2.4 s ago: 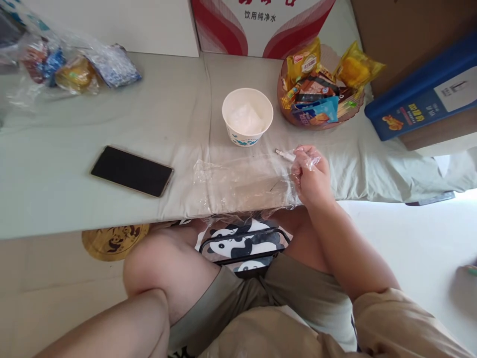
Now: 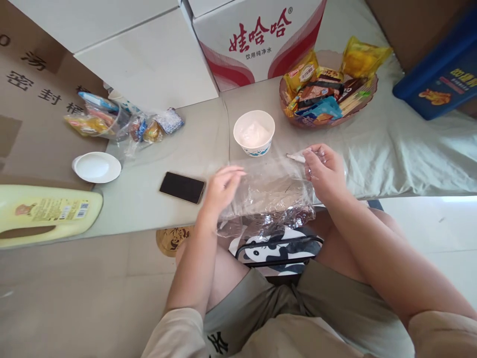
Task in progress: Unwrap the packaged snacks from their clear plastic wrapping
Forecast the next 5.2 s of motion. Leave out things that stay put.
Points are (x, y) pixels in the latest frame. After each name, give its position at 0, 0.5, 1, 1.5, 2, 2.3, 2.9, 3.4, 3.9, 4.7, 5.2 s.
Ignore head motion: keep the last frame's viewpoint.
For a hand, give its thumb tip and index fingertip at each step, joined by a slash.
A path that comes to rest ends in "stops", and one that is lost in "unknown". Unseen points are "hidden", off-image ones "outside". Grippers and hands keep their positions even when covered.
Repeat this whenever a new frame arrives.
clear plastic wrap sheet: (267, 192) (266, 184) (267, 179) (260, 182) (263, 180) (268, 184) (261, 179) (256, 182) (254, 178) (271, 220) (259, 180)
white utility knife: (302, 159) (304, 158) (301, 159) (303, 160) (303, 161) (305, 162) (303, 159) (323, 163) stops
left hand: (242, 174)/(244, 172) (239, 176)/(239, 178) (238, 173)/(238, 175) (213, 165)/(216, 164) (212, 173)/(208, 151) (236, 176)/(227, 163) (226, 171)/(223, 163) (212, 169)/(207, 177) (212, 161)/(206, 158) (246, 174)/(248, 167) (267, 182)/(264, 180)
right hand: (302, 150)/(304, 156) (303, 148)/(306, 154) (301, 153)/(315, 138) (309, 160)/(312, 147) (306, 145)/(311, 155) (309, 141)/(312, 152) (303, 154)/(300, 147) (295, 161)/(299, 169) (297, 161)/(301, 144) (260, 207)/(259, 202) (268, 180)/(269, 177)

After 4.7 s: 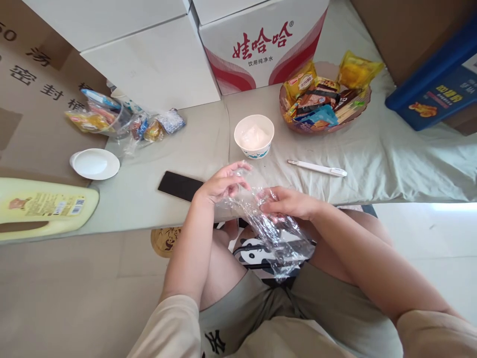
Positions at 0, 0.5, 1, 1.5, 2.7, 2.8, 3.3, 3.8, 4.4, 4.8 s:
clear plastic wrap sheet: (268, 221) (258, 182) (266, 184) (262, 188) (255, 187) (256, 189) (259, 174) (254, 183) (252, 130) hidden
left hand: (245, 175)/(247, 169) (265, 184)/(263, 182) (238, 178)/(237, 177) (246, 175)/(239, 179) (223, 169)/(229, 177) (220, 164)/(229, 181) (242, 173)/(238, 168) (261, 183)/(257, 179) (249, 140)/(251, 137) (252, 132)/(253, 132)
right hand: (258, 207)/(257, 203) (266, 182)/(267, 179) (287, 177)/(290, 184) (277, 181)/(278, 159) (291, 167)/(283, 180) (285, 168)/(283, 183) (272, 183)/(279, 182) (262, 182)/(264, 173) (254, 188)/(248, 184) (259, 189)/(251, 187)

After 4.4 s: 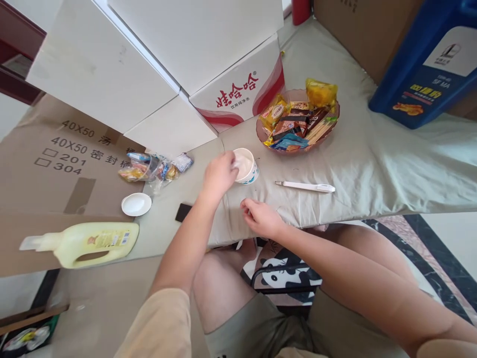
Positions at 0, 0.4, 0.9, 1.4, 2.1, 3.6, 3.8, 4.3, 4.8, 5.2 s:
white utility knife: (306, 186) (306, 186) (306, 186) (306, 186) (306, 186) (277, 188) (260, 204) (254, 205) stops
clear plastic wrap sheet: (183, 162) (183, 162) (186, 163) (206, 183) (253, 210) (249, 205) stops
blue snack packet: (183, 163) (183, 163) (188, 164) (208, 185) (255, 212) (251, 207) stops
left hand: (234, 173)/(236, 170) (237, 165)/(241, 163) (188, 170)/(187, 162) (204, 190)/(206, 181) (254, 219)/(257, 219) (244, 204)/(232, 196) (243, 205)/(232, 196) (249, 206)/(240, 199) stops
right hand: (246, 214)/(241, 210) (250, 214)/(244, 213) (245, 214)/(241, 210) (247, 217)/(242, 209) (259, 202)/(253, 198) (280, 193)/(278, 187) (261, 204)/(257, 199) (258, 207)/(257, 202) stops

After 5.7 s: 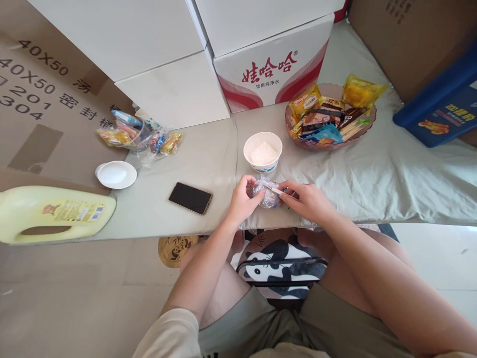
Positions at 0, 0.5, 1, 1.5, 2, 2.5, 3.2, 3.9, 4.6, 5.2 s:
white utility knife: (279, 191) (279, 192) (298, 191) (312, 182) (322, 181) stops
clear plastic wrap sheet: (268, 193) (268, 194) (268, 192) (267, 191) (276, 196) (275, 185) (266, 196) (247, 191) (231, 192) (226, 200)
blue snack packet: (269, 196) (269, 196) (268, 194) (268, 193) (271, 195) (274, 189) (278, 196) (289, 188) (290, 183) (265, 189)
brown snack packet: hidden hidden hidden hidden hidden (271, 185) (268, 187) (268, 174) (265, 179) (255, 179)
left hand: (263, 191)/(256, 185) (262, 190)/(256, 186) (260, 190)/(255, 186) (257, 188)/(255, 184) (273, 199)/(272, 184) (237, 184)/(234, 172) (252, 182)/(247, 187) (209, 168)/(211, 181) (180, 176)/(182, 191) (169, 181)/(176, 198)
right hand: (282, 195)/(278, 192) (283, 196)/(278, 192) (295, 192)/(293, 192) (295, 187)/(291, 182) (291, 195)/(286, 196) (325, 178)/(313, 169) (280, 201)/(275, 194) (290, 191)/(289, 167) (297, 174)/(301, 175) (267, 180)/(264, 181)

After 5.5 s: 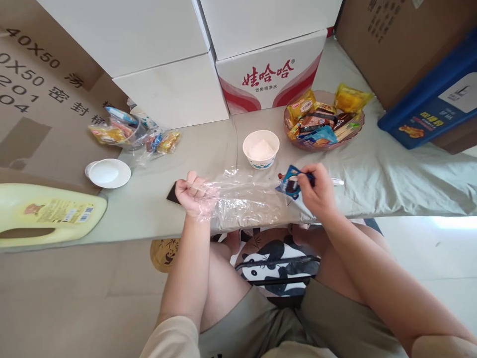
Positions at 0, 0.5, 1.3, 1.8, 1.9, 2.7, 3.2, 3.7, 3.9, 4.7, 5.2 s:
clear plastic wrap sheet: (242, 197) (240, 198) (245, 196) (246, 194) (245, 194) (240, 195) (248, 192) (263, 189) (265, 189) (254, 192) (252, 194)
blue snack packet: (293, 183) (379, 106) (345, 125) (341, 123) (340, 123) (352, 131) stops
brown snack packet: (291, 191) (365, 122) (349, 123) (349, 121) stops
left hand: (184, 171)/(188, 191) (187, 169)/(191, 188) (195, 169)/(196, 186) (197, 168)/(197, 184) (195, 168)/(196, 185) (201, 178)/(195, 187) (248, 197)/(248, 191) (258, 201)/(259, 203) (255, 199)/(253, 200) (222, 172)/(219, 177) (228, 175)/(225, 180)
right hand: (299, 175)/(298, 175) (402, 86)/(389, 87) (359, 125)/(351, 120) (337, 133)/(336, 114) (335, 134)/(333, 114) (305, 165)/(297, 155) (269, 206)/(263, 200) (303, 194)/(284, 188) (292, 200)/(276, 197) (283, 219)/(270, 189) (250, 237)/(255, 193)

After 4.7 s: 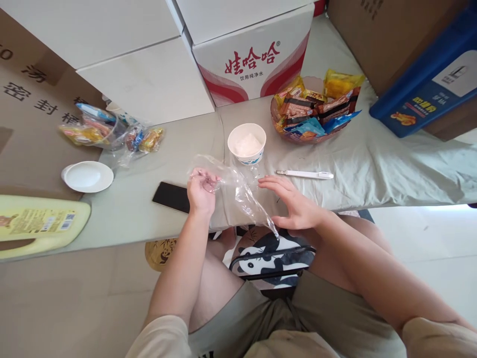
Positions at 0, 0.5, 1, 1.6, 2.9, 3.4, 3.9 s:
clear plastic wrap sheet: (240, 192) (238, 193) (250, 177) (258, 173) (252, 176) (258, 171) (254, 175)
left hand: (204, 172)/(202, 178) (211, 176)/(208, 181) (199, 172)/(203, 171) (226, 181)/(219, 170) (214, 175)/(208, 171) (236, 198)/(229, 176) (207, 185)/(209, 180)
right hand: (270, 219)/(256, 188) (237, 238)/(240, 192) (280, 179)/(272, 187) (285, 174)/(276, 182) (289, 167)/(283, 178) (299, 160)/(293, 169) (308, 163)/(297, 165)

